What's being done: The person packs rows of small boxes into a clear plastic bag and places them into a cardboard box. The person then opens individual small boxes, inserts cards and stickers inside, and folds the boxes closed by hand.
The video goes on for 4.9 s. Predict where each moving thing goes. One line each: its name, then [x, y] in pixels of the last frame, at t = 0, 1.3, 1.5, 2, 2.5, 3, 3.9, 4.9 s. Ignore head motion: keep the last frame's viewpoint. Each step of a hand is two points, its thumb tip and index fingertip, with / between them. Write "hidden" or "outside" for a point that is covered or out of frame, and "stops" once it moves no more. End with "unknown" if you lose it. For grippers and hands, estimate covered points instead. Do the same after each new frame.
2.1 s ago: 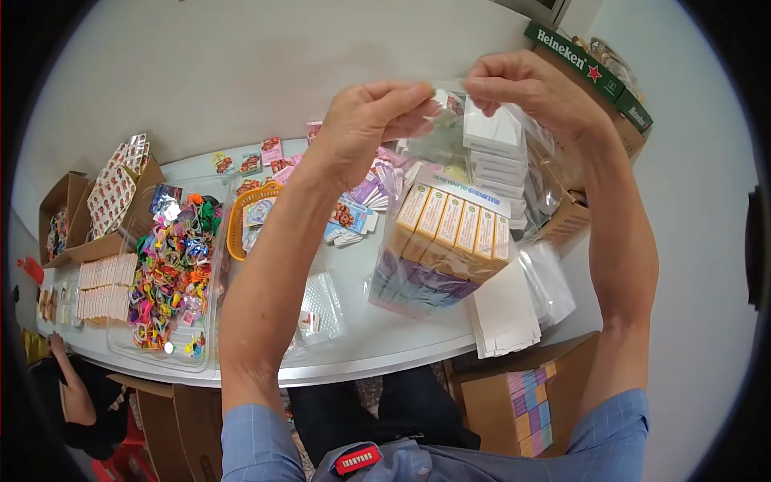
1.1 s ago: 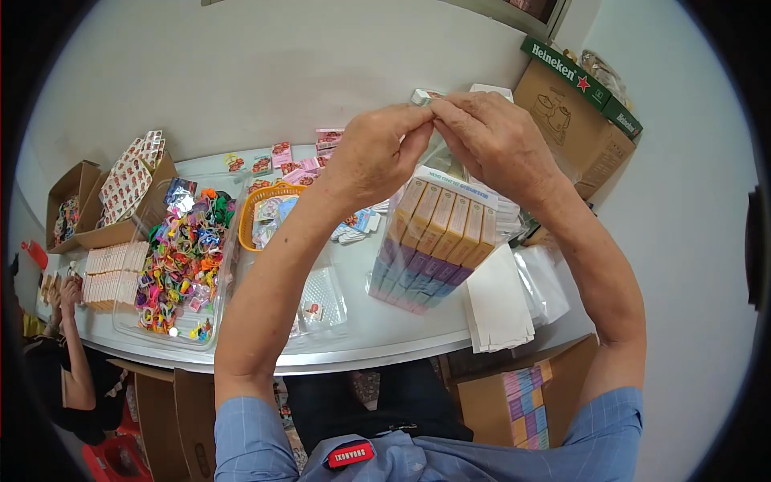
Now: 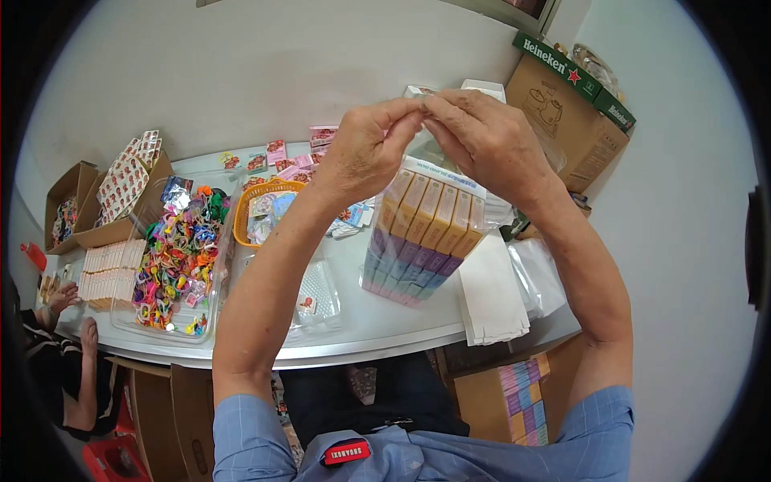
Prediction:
left hand: [417, 116]/[429, 112] [412, 105]/[427, 110] [403, 108]/[414, 104] [318, 80]/[342, 159] [370, 74]/[371, 164] [405, 84]/[390, 145] [333, 194]/[342, 210] [365, 210]/[357, 210]
right hand: [435, 124]/[431, 102] [504, 433]/[496, 437] [523, 426]/[526, 430] [575, 173]/[544, 232] [546, 213]/[529, 230] [526, 237]/[517, 247] [496, 265]/[488, 272] [482, 231]/[482, 228]

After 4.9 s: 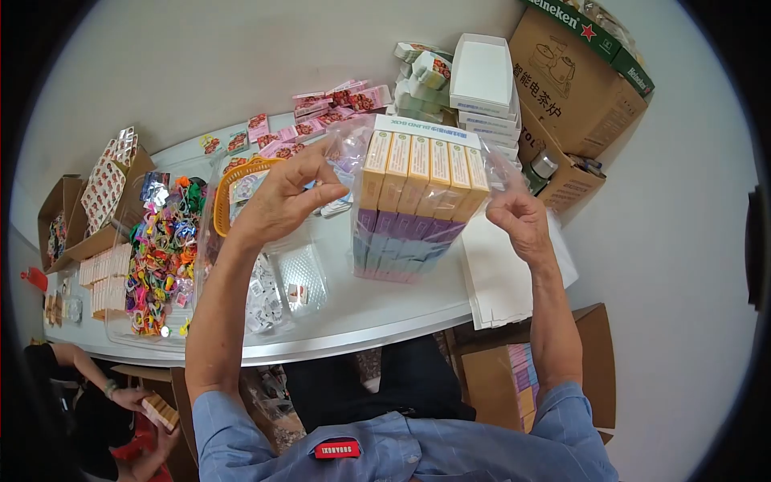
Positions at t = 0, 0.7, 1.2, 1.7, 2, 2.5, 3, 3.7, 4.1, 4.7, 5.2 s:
clear bag of pastel boxes: [417, 199] [433, 184] [430, 180] [427, 189] [419, 193] [451, 301] [494, 379] [584, 400] [549, 396] [552, 398] [526, 379]
left hand: [342, 195]/[334, 195] [356, 179]/[361, 169] [360, 165]/[370, 153] [370, 191]/[380, 135] [388, 174]/[389, 144] [426, 180]/[448, 197] [495, 319]/[504, 322] [540, 351]/[545, 325] [443, 298]/[439, 280] [437, 300]/[430, 292] [437, 300]/[434, 294]
right hand: [490, 212]/[490, 209] [485, 187]/[478, 165] [456, 155]/[457, 133] [442, 149]/[441, 129] [445, 153]/[429, 144] [479, 225]/[463, 222] [574, 355]/[538, 330] [591, 414]/[584, 405] [561, 405]/[558, 399] [561, 409]/[560, 403] [543, 381]/[534, 383]

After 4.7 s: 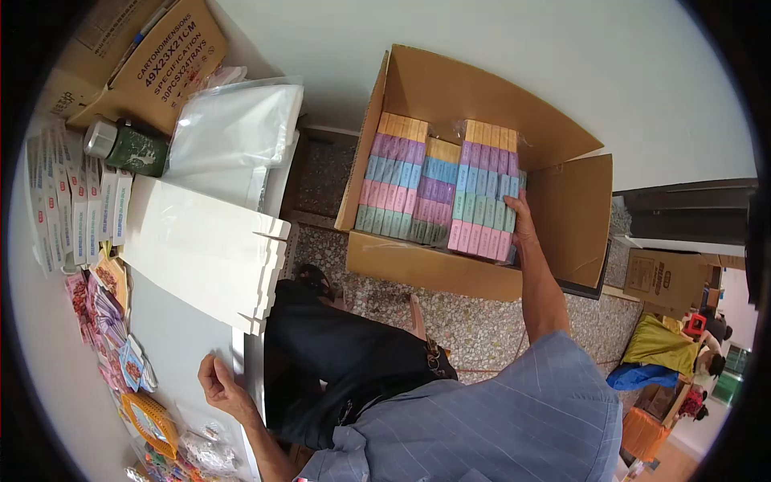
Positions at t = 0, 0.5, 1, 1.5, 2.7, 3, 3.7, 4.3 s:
clear bag of pastel boxes: [485, 190] [442, 189] [437, 221] stops
white cardboard display tray: [35, 202] [35, 202] [35, 202] [35, 202] hidden hidden [179, 278] [206, 243]
left hand: [215, 364]/[211, 356] [215, 363]/[213, 356] [217, 364]/[215, 362] [212, 372]/[212, 369] [210, 377]/[209, 375] [209, 377]/[210, 375] [168, 389]/[157, 367] [207, 323]/[182, 314]
right hand: [509, 197]/[502, 185] [458, 177]/[456, 181] [414, 169]/[417, 148] [49, 305]/[35, 303] unknown

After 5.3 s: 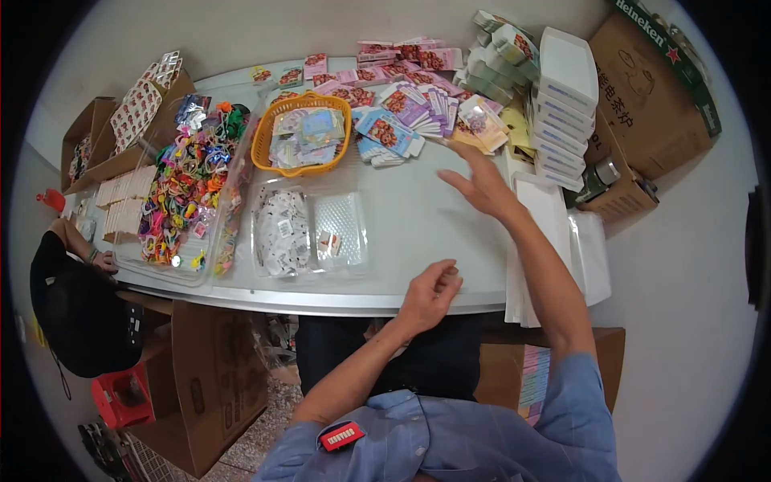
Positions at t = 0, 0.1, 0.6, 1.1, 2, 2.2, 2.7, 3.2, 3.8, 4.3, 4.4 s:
small green cartoon box: [284, 98] [284, 98] [284, 98] [284, 98] [284, 98] [287, 101] [280, 72] [296, 76] [284, 67] [261, 82] [262, 78]
left hand: [458, 281]/[453, 263] [456, 282]/[452, 265] [456, 286]/[456, 272] [455, 290]/[458, 276] [455, 290]/[457, 277] [453, 290]/[456, 281] [458, 301]/[462, 288] [456, 289]/[472, 280] [457, 302]/[473, 298] [442, 287]/[453, 286] [444, 287]/[456, 285]
right hand: [442, 174]/[451, 142] [409, 151]/[421, 121] [389, 122]/[398, 98] [344, 87]/[366, 75] [323, 71]/[338, 52] [280, 101]/[297, 88] [271, 84]/[282, 85] [284, 82]/[294, 71] [273, 68]/[279, 66] [250, 89]/[258, 82] [252, 86]/[260, 79]

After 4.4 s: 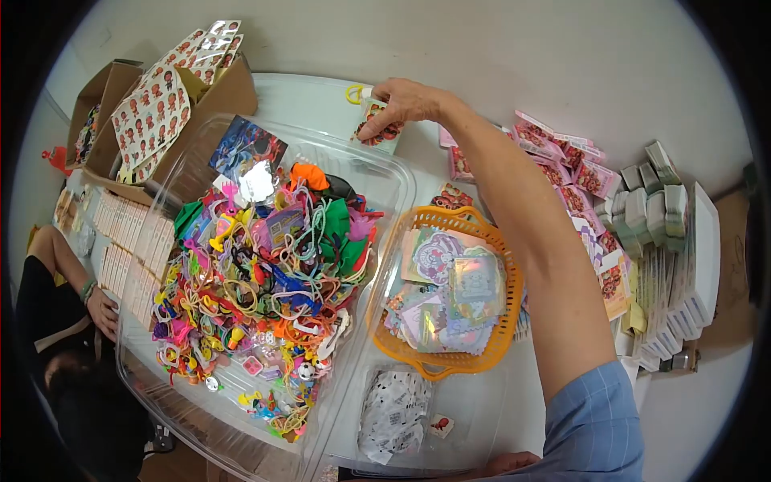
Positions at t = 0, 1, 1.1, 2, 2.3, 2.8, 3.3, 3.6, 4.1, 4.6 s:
small green cartoon box: [381, 127] [554, 405] [557, 409] [557, 454] [596, 451] [578, 424] [568, 418] [580, 419] [569, 423] [569, 423]
small green cartoon box: hidden hidden hidden [544, 446] [583, 441] [565, 413] [557, 403] [583, 391] [571, 394] [571, 394]
small green cartoon box with open flap: [369, 118] [541, 390] [546, 394] [560, 415] [546, 409] [530, 420] [529, 417] [532, 425] [503, 472] [519, 440]
left hand: [526, 464]/[536, 462] [532, 479]/[537, 465] [539, 467]/[541, 449] [544, 431]/[547, 408] [543, 434]/[536, 414] [528, 445]/[520, 429] [526, 442]/[518, 425] [530, 446]/[525, 429] outside [343, 396]/[333, 379]
right hand: [364, 140]/[375, 124] [551, 425]/[552, 385] [556, 426]/[557, 383] [555, 472]/[560, 447] [585, 471]/[598, 442] [569, 440]/[590, 407] [561, 432]/[582, 403] [580, 429]/[595, 392] [496, 475]/[505, 460] [517, 447]/[525, 432]

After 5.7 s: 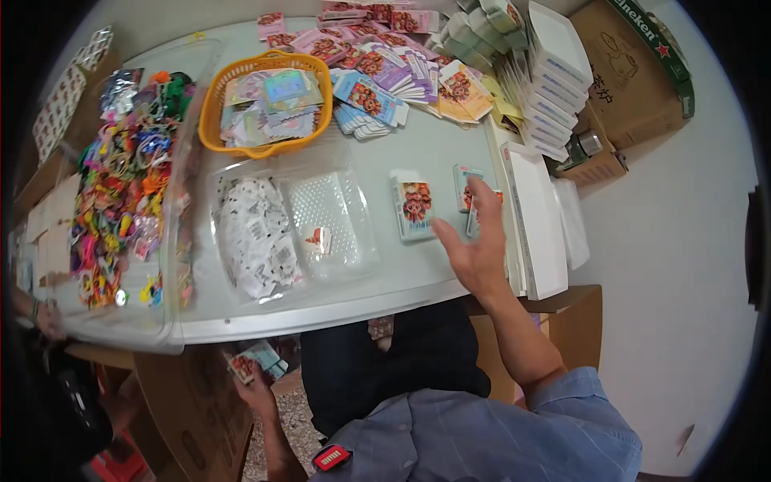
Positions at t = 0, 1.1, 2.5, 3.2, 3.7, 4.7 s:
small green cartoon box: [245, 365] [368, 170] stops
small green cartoon box: [267, 359] [421, 151] stops
small green cartoon box: hidden hidden hidden [273, 419] [509, 196] [511, 217]
small green cartoon box: hidden hidden hidden [282, 460] [445, 215] [445, 308]
small green cartoon box: hidden hidden hidden hidden [468, 120] [455, 168]
left hand: [255, 364]/[244, 358] [268, 355]/[265, 353] [304, 332]/[299, 322] [259, 445]/[253, 445] [500, 138]/[467, 125] [452, 312]/[441, 293]
right hand: [446, 219]/[470, 181] [469, 201]/[486, 178] [448, 259]/[457, 231] [442, 311]/[455, 259] [514, 225]/[519, 202] [496, 232]/[540, 206]

